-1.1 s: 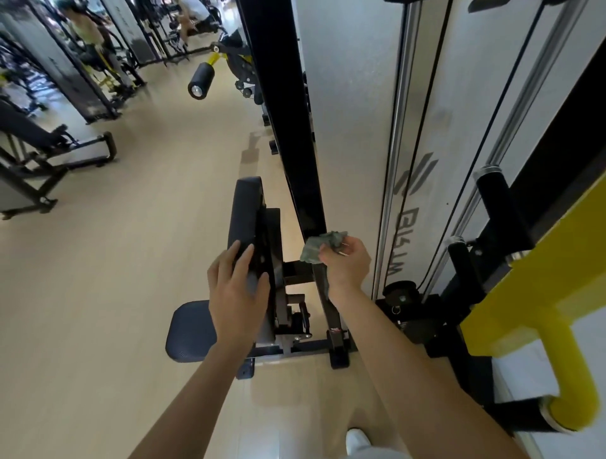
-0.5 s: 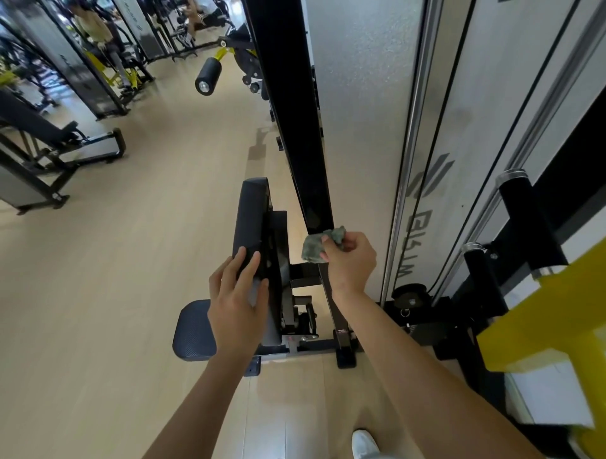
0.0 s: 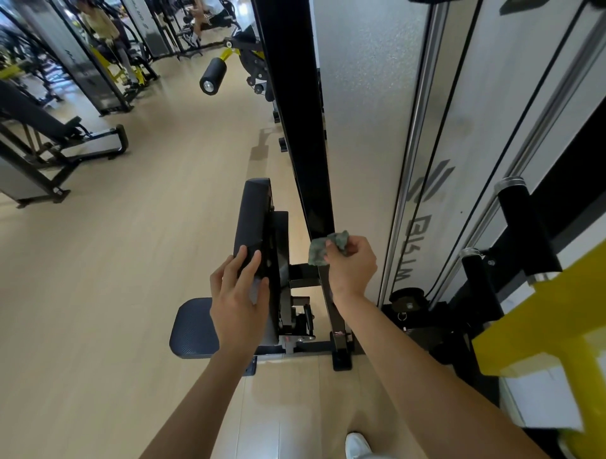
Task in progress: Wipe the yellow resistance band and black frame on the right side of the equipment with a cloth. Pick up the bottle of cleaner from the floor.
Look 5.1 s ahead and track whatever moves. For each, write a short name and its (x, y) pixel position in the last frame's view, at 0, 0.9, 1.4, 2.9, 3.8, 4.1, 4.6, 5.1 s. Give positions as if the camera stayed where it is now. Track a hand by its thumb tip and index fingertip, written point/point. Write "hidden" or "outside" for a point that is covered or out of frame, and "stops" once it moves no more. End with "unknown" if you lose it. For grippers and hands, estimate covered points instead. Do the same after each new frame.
green cleaning cloth: (327, 247) (332, 275) (357, 235) (315, 279) (105, 410) (61, 399) (49, 336) (62, 281)
left hand: (264, 280)/(257, 253) (264, 281)/(257, 254) (264, 279)/(259, 252) (244, 291)/(248, 272) (93, 406)/(94, 407) (55, 377)/(54, 391) (40, 330)/(37, 338) (58, 283)/(57, 281)
right hand: (330, 239)/(339, 241) (337, 265)/(344, 271) (355, 239)/(370, 232) (318, 275)/(326, 274) (120, 392)/(113, 387) (76, 391)/(81, 378) (67, 335)/(63, 328) (75, 275)/(72, 275)

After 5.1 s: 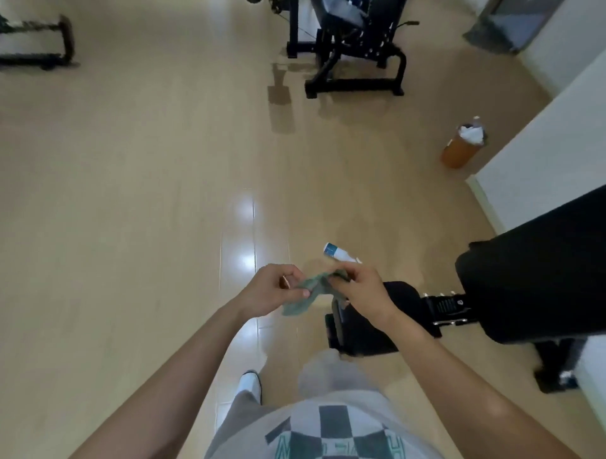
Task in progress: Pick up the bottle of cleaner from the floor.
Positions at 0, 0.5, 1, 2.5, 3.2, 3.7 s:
green cleaning cloth: (312, 290) (345, 222) (405, 190) (370, 252) (380, 235) (386, 226)
white and blue spray bottle: (340, 254) (340, 254) (340, 254) (364, 238) (377, 228) (380, 219)
left hand: (309, 293)/(304, 290) (341, 200)/(340, 199) (396, 181)/(399, 179) (368, 239)/(367, 238) (371, 229)/(381, 232) (387, 219)/(388, 222)
right hand: (331, 279)/(325, 280) (366, 225)/(364, 223) (410, 203)/(411, 200) (369, 258)/(370, 253) (379, 240)/(382, 235) (382, 228)/(386, 225)

